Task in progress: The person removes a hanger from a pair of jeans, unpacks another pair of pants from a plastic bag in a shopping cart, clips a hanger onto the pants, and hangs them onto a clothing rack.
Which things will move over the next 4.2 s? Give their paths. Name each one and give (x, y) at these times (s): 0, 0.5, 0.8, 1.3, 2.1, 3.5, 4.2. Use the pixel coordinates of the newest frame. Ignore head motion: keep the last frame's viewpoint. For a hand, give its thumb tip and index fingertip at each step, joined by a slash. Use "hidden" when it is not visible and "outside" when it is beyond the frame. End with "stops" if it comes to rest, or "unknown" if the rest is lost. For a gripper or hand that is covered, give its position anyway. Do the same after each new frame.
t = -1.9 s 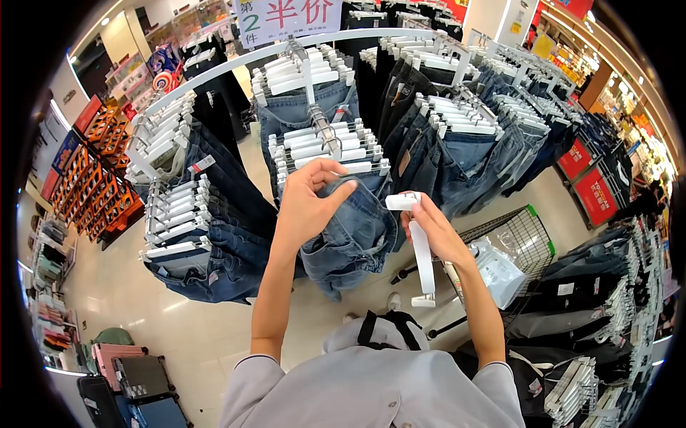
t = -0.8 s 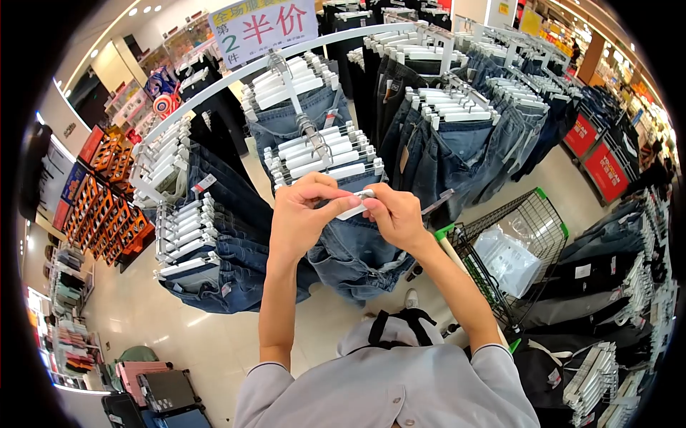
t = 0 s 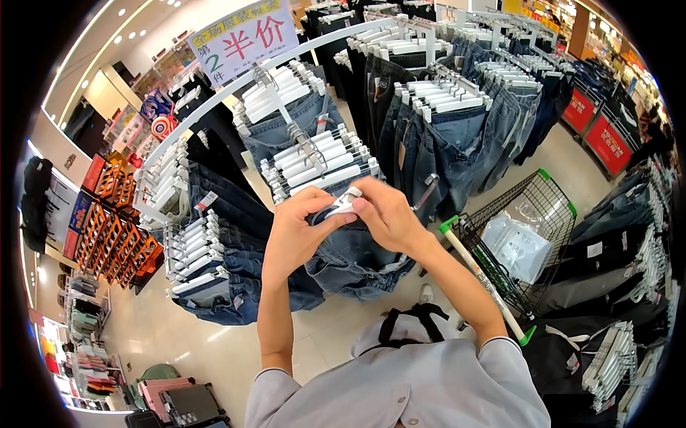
blue denim jeans: (357, 257) (348, 254) (338, 257) (338, 252) (358, 249) (378, 275) (383, 277)
white clip hanger: (370, 214) (381, 200) (367, 200) (317, 192) (331, 204) (331, 238) (336, 252)
left hand: (347, 220)/(341, 203) (319, 207)/(314, 197) (295, 212)/(291, 201) (229, 223)/(237, 215) (264, 237)/(261, 223) (364, 215)/(359, 199) (394, 230)/(385, 206)
right hand: (352, 203)/(353, 190) (394, 230)/(399, 208) (396, 231)/(397, 215) (422, 213)/(418, 201) (411, 193)/(415, 181) (409, 249)/(413, 234) (408, 237)/(409, 221)

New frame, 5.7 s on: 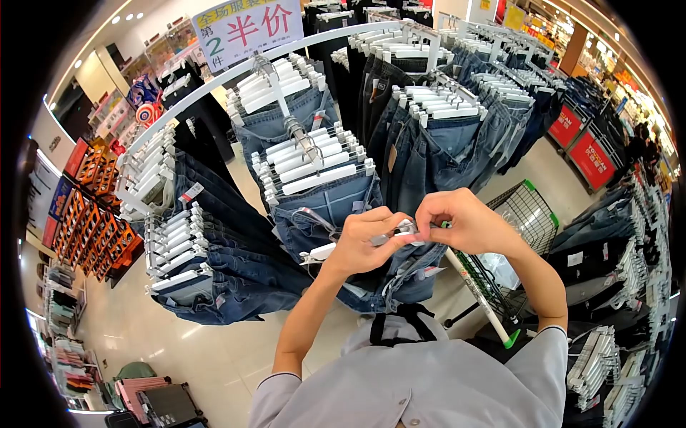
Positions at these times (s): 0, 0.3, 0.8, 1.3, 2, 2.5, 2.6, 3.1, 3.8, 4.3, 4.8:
blue denim jeans: (394, 276) (393, 275) (397, 279) (400, 277) (401, 281) (405, 286) (405, 288) (406, 291) (394, 290) (407, 240) (418, 174)
white clip hanger: (345, 246) (345, 246) (363, 247) (378, 241) (383, 247) (392, 250) (395, 249) (404, 250) (390, 246) (407, 185) (428, 107)
left hand: (404, 237)/(405, 219) (400, 231)/(402, 214) (406, 250)/(407, 232) (418, 238)/(417, 235) (421, 235)/(423, 223) (434, 244)/(427, 237) (436, 244)/(428, 239) (427, 242)/(424, 235) (414, 246)/(422, 220) (363, 235)/(343, 233) (373, 128)/(365, 125)
right hand: (424, 237)/(426, 230) (423, 233)/(421, 216) (419, 235)/(416, 219) (426, 235)/(421, 218) (435, 239)/(433, 223) (436, 240)/(436, 223) (434, 239)/(437, 223) (430, 230)/(432, 219) (420, 245)/(420, 218) (447, 181)/(451, 159) (481, 94)/(480, 83)

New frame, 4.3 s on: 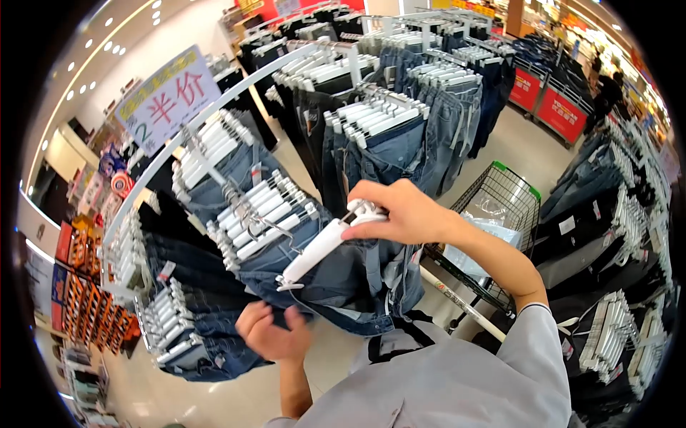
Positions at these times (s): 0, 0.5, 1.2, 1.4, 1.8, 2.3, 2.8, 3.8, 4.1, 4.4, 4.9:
blue denim jeans: (359, 280) (360, 207) (405, 173) (407, 171) (410, 172) (406, 177) stops
white clip hanger: (317, 248) (336, 142) (402, 123) (404, 122) (406, 127) stops
shopping cart with green trim: (485, 238) (485, 238) (485, 238) (485, 238) (485, 238) (485, 238) (485, 238) (489, 232) (496, 233) (504, 235) (511, 226)
left hand: (289, 307)/(264, 314) (283, 188)/(276, 187) (383, 128)/(373, 128) (386, 129)/(377, 130) (389, 131)/(380, 133) (381, 140)/(373, 144) (375, 158)/(369, 151) (439, 235)/(437, 230) (441, 262)/(426, 266) (447, 255)/(432, 260) (460, 250)/(446, 253)
right hand: (350, 240)/(354, 209) (390, 107)/(387, 94) (434, 107)/(430, 107) (433, 105)/(429, 105) (433, 109)/(430, 110) (428, 115)/(430, 124) (460, 174)/(459, 176) (468, 296)/(475, 295) (473, 303)/(475, 316) (482, 299)/(483, 309) (502, 286)/(503, 296)

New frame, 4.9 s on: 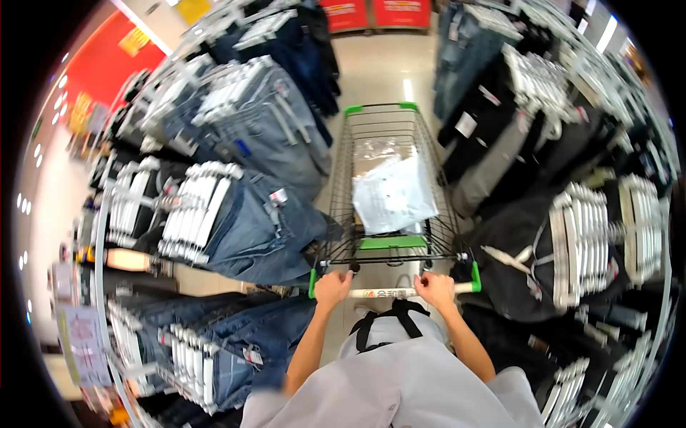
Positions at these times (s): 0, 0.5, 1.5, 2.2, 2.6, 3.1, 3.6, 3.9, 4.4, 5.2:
shopping cart with green trim: (391, 198) (387, 175) (372, 121) (371, 109) (367, 97) (374, 94) (377, 99) (379, 97) (374, 95) (351, 98)
clear plastic bag with white paper: (393, 195) (393, 195) (393, 195) (391, 145) (391, 142) (372, 89) (367, 48) (369, 105) (389, 131) (387, 123)
left hand: (349, 272)/(341, 281) (357, 241)/(351, 251) (349, 188)/(342, 196) (346, 184)/(340, 189) (341, 158)/(341, 169) (346, 151)/(346, 166) (347, 153)/(346, 166) (347, 154)/(345, 167) (346, 151)/(346, 167) (346, 148)/(346, 158)
right hand: (416, 277)/(425, 283) (424, 243)/(434, 250) (410, 186)/(418, 192) (420, 148)/(431, 149) (414, 145)/(415, 147) (381, 69)/(382, 66) (380, 57)/(372, 54) (395, 118)/(393, 120) (417, 152)/(416, 153) (397, 149)/(397, 150)

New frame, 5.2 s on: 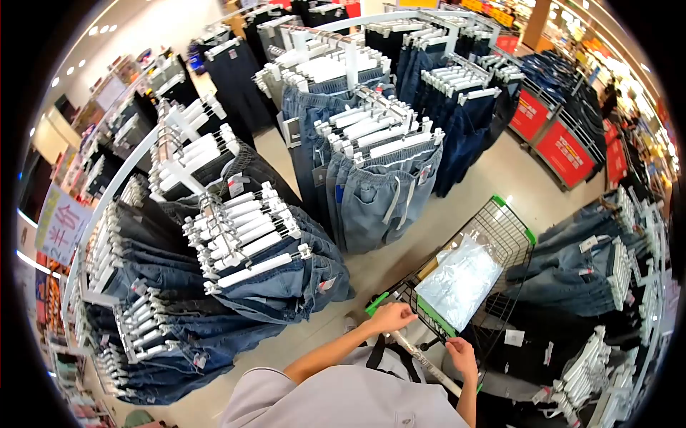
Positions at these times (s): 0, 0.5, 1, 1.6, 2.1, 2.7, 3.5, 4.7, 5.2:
shopping cart with green trim: (466, 280) (456, 280) (481, 274) (493, 262) (476, 258) (483, 266) (475, 261) (441, 255) (441, 255)
left hand: (416, 315)/(407, 317) (368, 202)/(355, 190) (367, 167)/(349, 158) (360, 177)/(353, 175) (368, 174)/(350, 165) (324, 240)/(322, 243) (360, 263)/(357, 260) (220, 297)/(219, 292) (204, 300)/(205, 296)
right hand: (447, 345)/(447, 343) (426, 340)/(430, 336) (441, 333)/(444, 330) (461, 318)/(468, 319) (446, 293)/(454, 297) (426, 296)/(431, 291) (420, 297)/(429, 289) (303, 254)/(301, 241) (308, 229)/(305, 227)

